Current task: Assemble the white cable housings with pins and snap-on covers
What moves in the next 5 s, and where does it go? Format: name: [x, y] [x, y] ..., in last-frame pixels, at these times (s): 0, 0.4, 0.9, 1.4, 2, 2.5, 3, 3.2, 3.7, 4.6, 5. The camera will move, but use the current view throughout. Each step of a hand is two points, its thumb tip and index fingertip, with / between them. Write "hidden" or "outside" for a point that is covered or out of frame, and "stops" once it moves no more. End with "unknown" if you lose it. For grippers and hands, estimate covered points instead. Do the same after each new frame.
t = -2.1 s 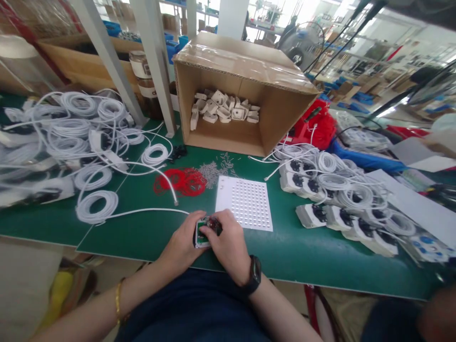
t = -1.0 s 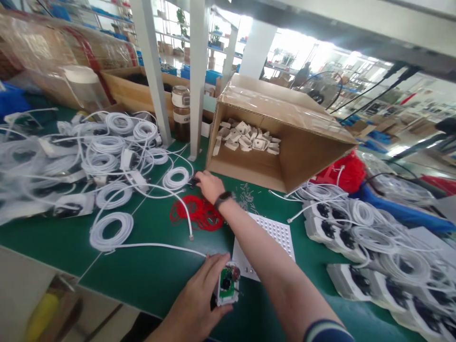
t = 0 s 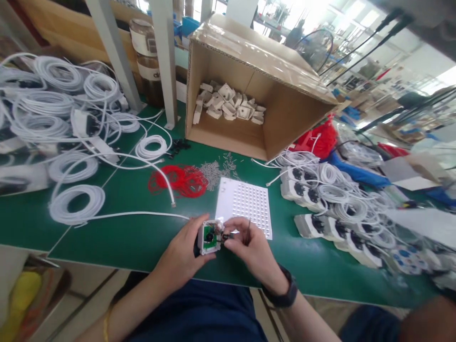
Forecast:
white housing with circuit board and coiled cable: [210, 237] [208, 242] [206, 241] [208, 239] [208, 238] [210, 237] [209, 237] [207, 232] [198, 233] [204, 231] [205, 231]
metal tweezers: hidden hidden hidden [231, 205] [175, 147] [259, 196] [244, 191] [250, 193] [211, 244] [219, 199] [207, 201]
red rubber gasket ring: hidden hidden hidden hidden hidden hidden hidden hidden [184, 258] [202, 233] [204, 231]
small black insert: [225, 237] [212, 239] hidden hidden hidden hidden hidden hidden hidden hidden hidden
left hand: [208, 252]/[207, 218] [211, 251]/[211, 225] [209, 251]/[209, 223] [208, 254]/[211, 222] [208, 256]/[216, 221] [209, 249]/[215, 219] [208, 248]/[208, 216] [208, 245]/[200, 209] [210, 246]/[205, 216] [208, 248]/[194, 209] [208, 248]/[194, 215]
right hand: [224, 240]/[223, 230] [215, 243]/[207, 244] [214, 237]/[212, 241] [214, 203]/[217, 211] [180, 161]/[181, 163] [251, 198]/[255, 198] [243, 198]/[243, 201] [246, 195]/[245, 198] [210, 248]/[203, 252] [208, 216]/[210, 216] [205, 214]/[203, 215]

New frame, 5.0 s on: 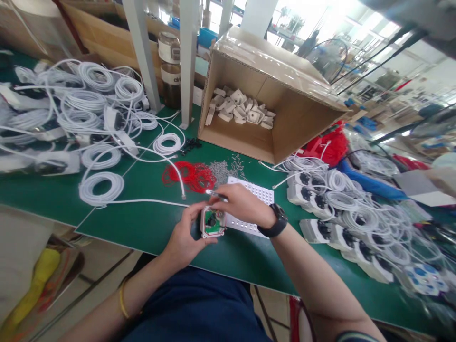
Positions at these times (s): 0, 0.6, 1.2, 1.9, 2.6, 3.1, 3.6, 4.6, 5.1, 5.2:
metal tweezers: [217, 195] [212, 195] [211, 200] [207, 195] hidden hidden hidden [240, 231] [248, 237] [250, 238]
left hand: [214, 239]/[203, 207] [215, 238]/[201, 203] [216, 238]/[201, 211] [215, 238]/[207, 210] [206, 225]/[206, 203] [207, 222]/[209, 206] [207, 236]/[207, 203] [209, 236]/[210, 203] [215, 240]/[208, 209] [216, 236]/[207, 204]
right hand: [214, 206]/[211, 206] [212, 204]/[212, 205] [211, 204]/[211, 207] [209, 205]/[216, 205] [222, 215]/[216, 220] [221, 227]/[211, 223] [217, 238]/[212, 225] [241, 223]/[234, 217] [253, 232]/[246, 217] [257, 232]/[249, 219]

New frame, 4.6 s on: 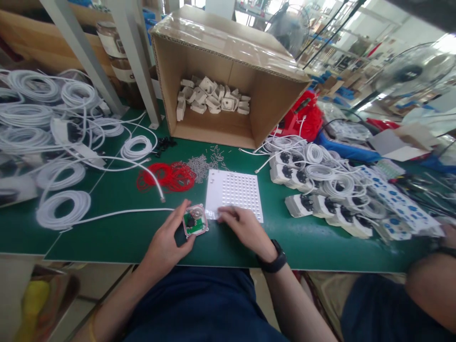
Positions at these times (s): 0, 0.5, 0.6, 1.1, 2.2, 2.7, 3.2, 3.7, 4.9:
white housing with circuit board and coiled cable: [195, 220] [195, 221] [195, 217] [215, 203] [214, 203] [213, 203] [206, 206] stops
metal tweezers: [222, 220] [234, 224] [235, 225] [254, 183] [251, 178] [252, 180] [250, 197] [244, 205] [241, 205]
red rubber gasket ring: [195, 220] [195, 221] [195, 217] [216, 203] [215, 203] [214, 203] [206, 206] stops
left hand: [192, 232]/[188, 199] [198, 235]/[187, 206] [197, 231]/[185, 201] [217, 214]/[217, 191] [215, 215]/[215, 191] [212, 217]/[211, 190] [211, 221]/[201, 192] [211, 223]/[202, 194] [209, 220]/[198, 193]
right hand: [222, 213]/[215, 208] [239, 218]/[230, 206] [241, 218]/[233, 207] [242, 174]/[239, 179] [236, 174]/[237, 180] [238, 175]/[239, 179] [246, 192]/[245, 195] [233, 203]/[235, 205] [229, 202]/[231, 204]

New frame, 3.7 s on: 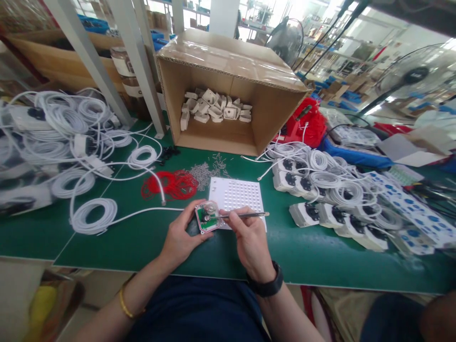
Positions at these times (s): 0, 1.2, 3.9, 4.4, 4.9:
white housing with circuit board and coiled cable: [207, 217] [206, 217] [228, 228] [222, 227] [206, 224]
white snap-on cover: hidden hidden [256, 224] [233, 222] [212, 220]
red rubber gasket ring: [207, 217] [206, 217] [229, 226] hidden hidden
left hand: [211, 233]/[203, 203] [210, 230]/[199, 202] [228, 239]/[223, 211] [224, 237]/[220, 210] [210, 236]/[203, 206]
right hand: [232, 213]/[235, 215] [228, 212]/[230, 214] [260, 209]/[246, 216] [232, 223]/[226, 208] unknown

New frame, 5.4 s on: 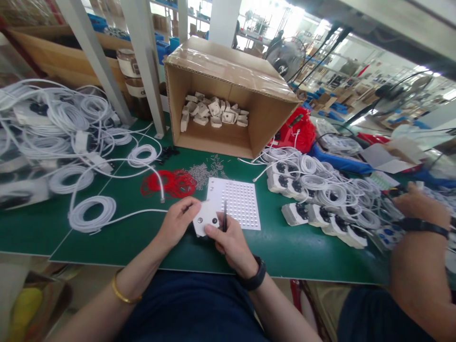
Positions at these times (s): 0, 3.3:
metal tweezers: [225, 215] [238, 197]
white snap-on cover: [207, 218] [207, 232]
right hand: [205, 227]/[205, 220] [223, 205]/[223, 205]

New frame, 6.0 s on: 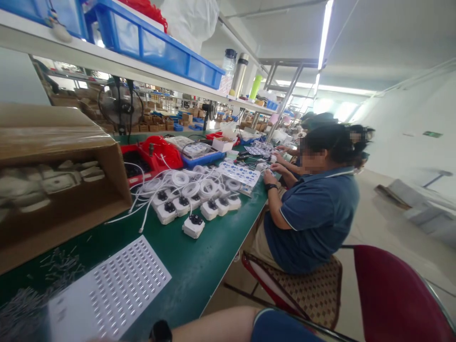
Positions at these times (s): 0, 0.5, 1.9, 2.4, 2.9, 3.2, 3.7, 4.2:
white housing with circuit board and coiled cable: outside outside outside outside [182, 251] stops
metal tweezers: hidden [124, 318] hidden outside hidden hidden hidden hidden
white snap-on cover: outside outside outside outside [181, 258] [185, 261] stops

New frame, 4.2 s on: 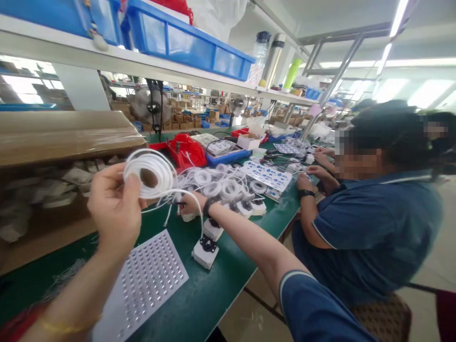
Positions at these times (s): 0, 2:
left hand: [141, 177]/[131, 166] [147, 246]/[148, 234]
right hand: [179, 203]/[183, 204] [200, 177]/[202, 181]

